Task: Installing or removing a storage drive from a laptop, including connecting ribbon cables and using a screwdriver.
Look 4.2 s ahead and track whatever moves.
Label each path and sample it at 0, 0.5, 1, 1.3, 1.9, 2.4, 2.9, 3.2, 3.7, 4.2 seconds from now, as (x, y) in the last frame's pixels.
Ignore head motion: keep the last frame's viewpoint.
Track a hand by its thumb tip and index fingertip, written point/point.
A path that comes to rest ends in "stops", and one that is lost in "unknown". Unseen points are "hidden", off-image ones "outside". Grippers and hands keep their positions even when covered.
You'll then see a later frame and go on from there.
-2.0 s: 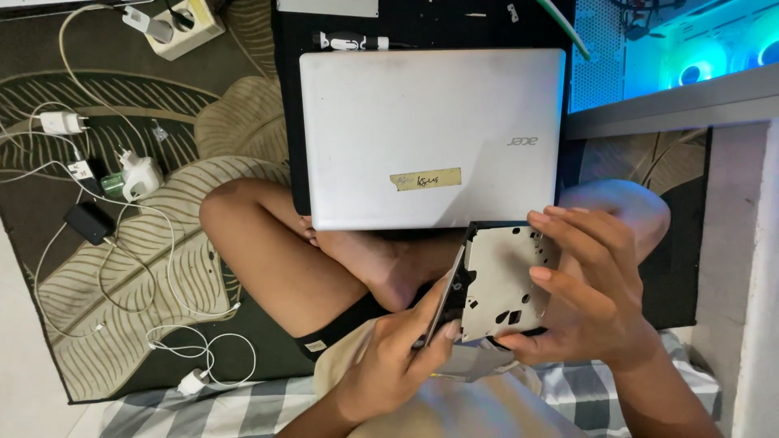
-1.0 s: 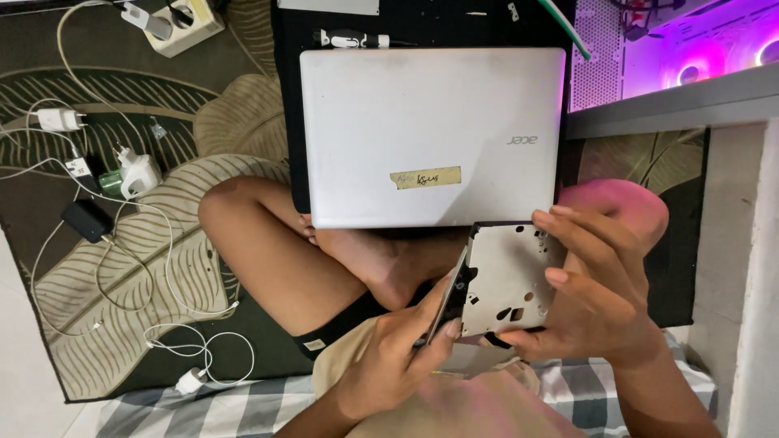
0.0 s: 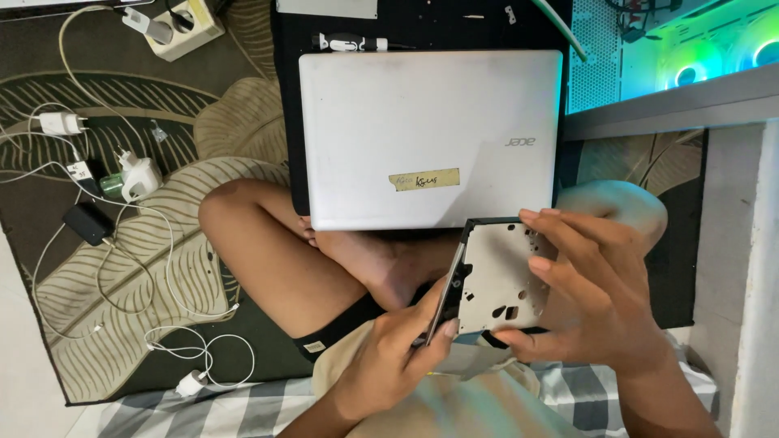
slim optical drive with metal casing: (494, 287) (486, 276) (477, 270) (476, 264) (462, 258) (456, 251) (472, 260) stops
left hand: (450, 331)/(454, 272) (453, 327)/(455, 268) (455, 317)/(449, 257) (443, 292)/(443, 242) (425, 269)/(424, 224) (420, 263)/(416, 216) (437, 257)/(446, 209) stops
right hand: (489, 320)/(529, 262) (480, 300)/(517, 240) (470, 306)/(486, 226) (474, 311)/(482, 214) (499, 263)/(511, 192) (504, 266)/(493, 223) (545, 293)/(511, 260) (526, 291)/(504, 253) (525, 291)/(503, 265) (530, 287)/(500, 266)

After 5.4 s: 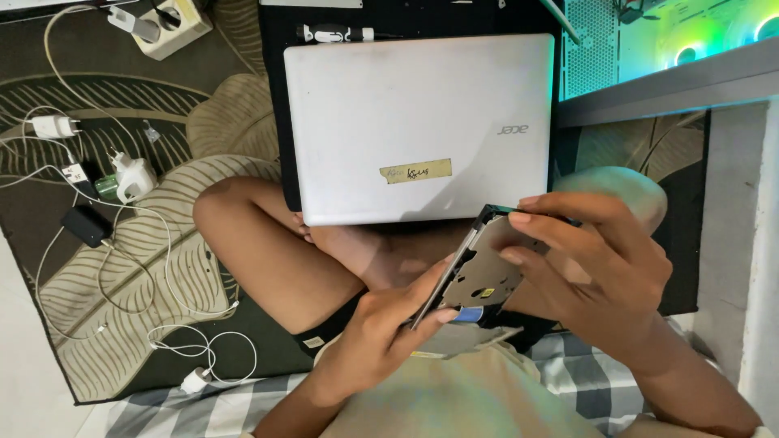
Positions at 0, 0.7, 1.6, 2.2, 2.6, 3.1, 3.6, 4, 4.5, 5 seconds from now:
slim optical drive with metal casing: (480, 277) (484, 282) (485, 280) (490, 280) (489, 280) (469, 283) (448, 309) (448, 328) (459, 323) (461, 319)
left hand: (447, 320)/(451, 260) (447, 327)/(461, 268) (446, 317)/(457, 265) (451, 321)/(463, 266) (445, 317)/(464, 264) (428, 301)/(434, 266) (400, 307)/(404, 281) (395, 318)/(396, 302) (400, 316)/(400, 309) (404, 311)/(410, 308)
right hand: (504, 251)/(521, 223) (518, 252)/(504, 229) (518, 259)/(534, 235) (521, 256)/(534, 246) (526, 258)/(554, 229) (541, 240)/(518, 212) (525, 326)/(558, 293) (523, 335)/(535, 329) (534, 334)/(567, 303) (521, 324)/(522, 304)

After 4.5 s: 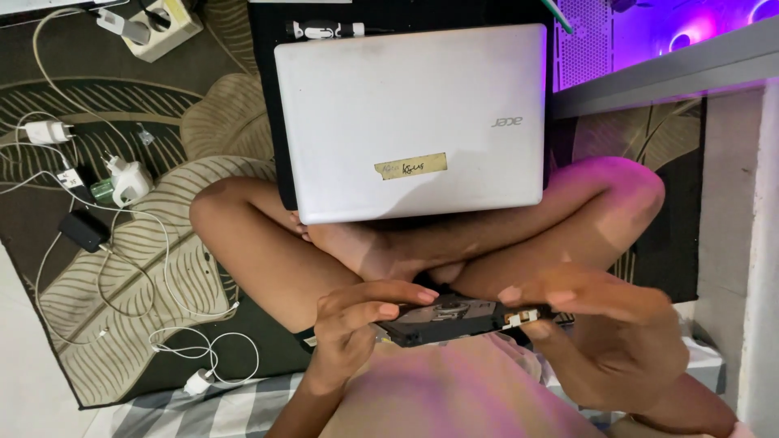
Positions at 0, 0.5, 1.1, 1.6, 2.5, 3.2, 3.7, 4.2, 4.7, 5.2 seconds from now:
slim optical drive with metal casing: (453, 320) (455, 316) (457, 323) (455, 310) (461, 305) (425, 241) (411, 145) (413, 102) (417, 106) (424, 125)
left hand: (395, 314)/(394, 308) (398, 310)/(404, 306) (398, 325)/(403, 318) (397, 311)/(408, 304) (408, 312)/(417, 304) (395, 253)/(389, 222) (373, 158)/(357, 133) (389, 119)/(365, 81) (393, 120)/(384, 92) (417, 131)/(407, 103)
right hand: (529, 330)/(560, 298) (515, 320)/(515, 300) (518, 319)/(538, 315) (528, 309)/(555, 288) (520, 294)/(536, 289) (500, 219)/(489, 161) (455, 183)/(458, 154) (458, 127)/(469, 90) (457, 101)/(489, 34) (453, 95)/(468, 83)

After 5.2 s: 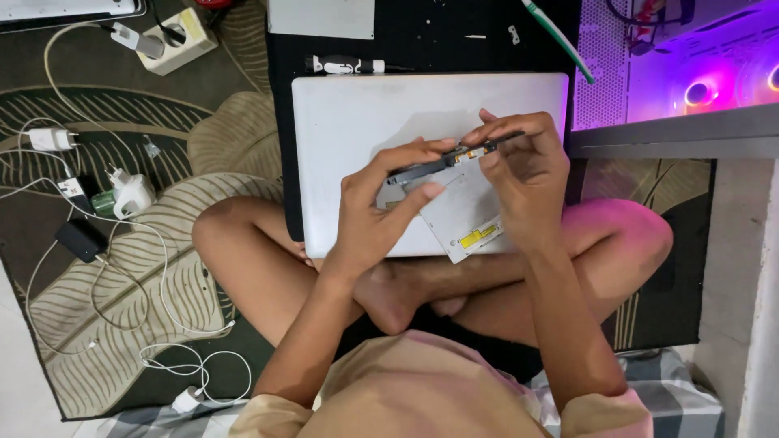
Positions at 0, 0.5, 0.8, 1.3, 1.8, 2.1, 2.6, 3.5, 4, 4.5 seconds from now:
slim optical drive with metal casing: (453, 178) (460, 191) (465, 194) (464, 195) (464, 200) (467, 203) (463, 204) (462, 201) (457, 189) (451, 188)
left hand: (446, 185)/(439, 158) (468, 187)/(464, 159) (464, 183)/(467, 162) (466, 190)/(464, 179) (466, 190)/(466, 175) (471, 198)/(472, 170) (461, 192)/(466, 169) (462, 189)/(459, 169) (455, 192)/(447, 161) (429, 197)/(433, 170)
right hand: (483, 151)/(496, 138) (480, 169)/(480, 155) (482, 166)/(475, 158) (479, 176)/(471, 171) (466, 175)/(466, 171) (473, 174)/(472, 169) (478, 172)/(469, 170) (474, 169)/(462, 145) (464, 166)/(475, 136) (459, 179)/(518, 117)

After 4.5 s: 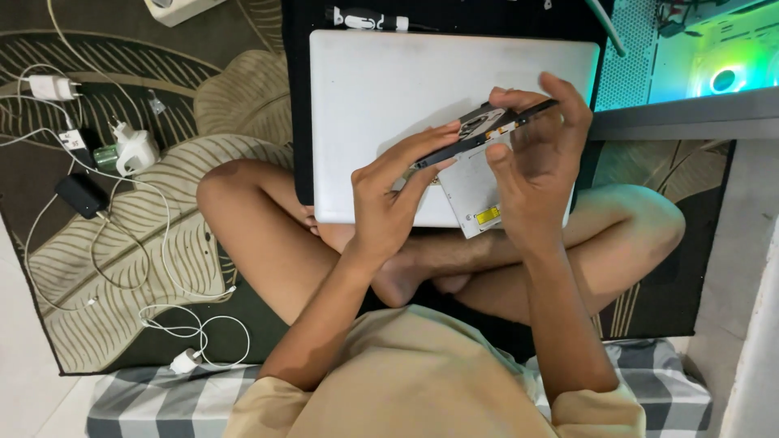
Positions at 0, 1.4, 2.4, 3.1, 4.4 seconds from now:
slim optical drive with metal casing: (471, 156) (476, 162) (476, 174) (476, 164) (499, 140)
left hand: (446, 167)/(453, 136) (466, 127)/(456, 125) (440, 124)/(452, 112) (466, 127)/(464, 117) (498, 186)/(499, 170)
right hand: (481, 147)/(551, 79) (488, 124)/(521, 82) (480, 116)/(532, 71) (478, 119)/(524, 86) (511, 166)/(536, 100)

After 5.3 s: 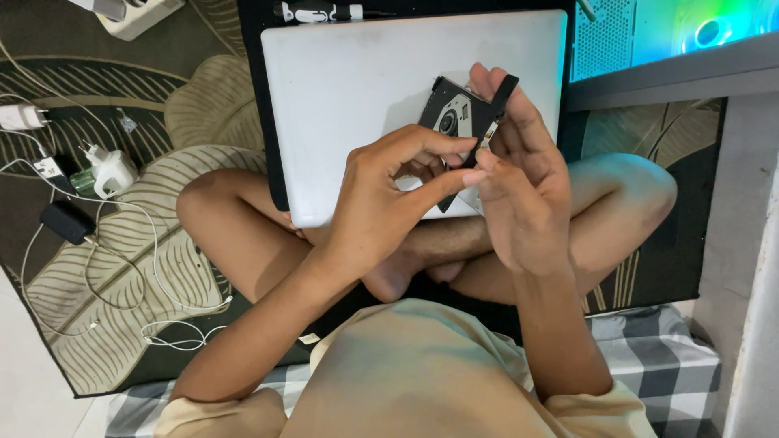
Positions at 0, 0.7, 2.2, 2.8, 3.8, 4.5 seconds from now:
slim optical drive with metal casing: (463, 124) (459, 122) (412, 113) (412, 129) (418, 153) (414, 153)
left hand: (474, 183)/(473, 152) (473, 184)/(475, 150) (376, 99)/(374, 93) (379, 113)/(380, 77) (399, 136)/(387, 100) (351, 121)/(387, 97)
right hand: (481, 165)/(496, 78) (483, 167)/(498, 79) (431, 75)/(456, 34) (449, 98)/(492, 39) (403, 112)/(407, 112) (413, 113)/(397, 113)

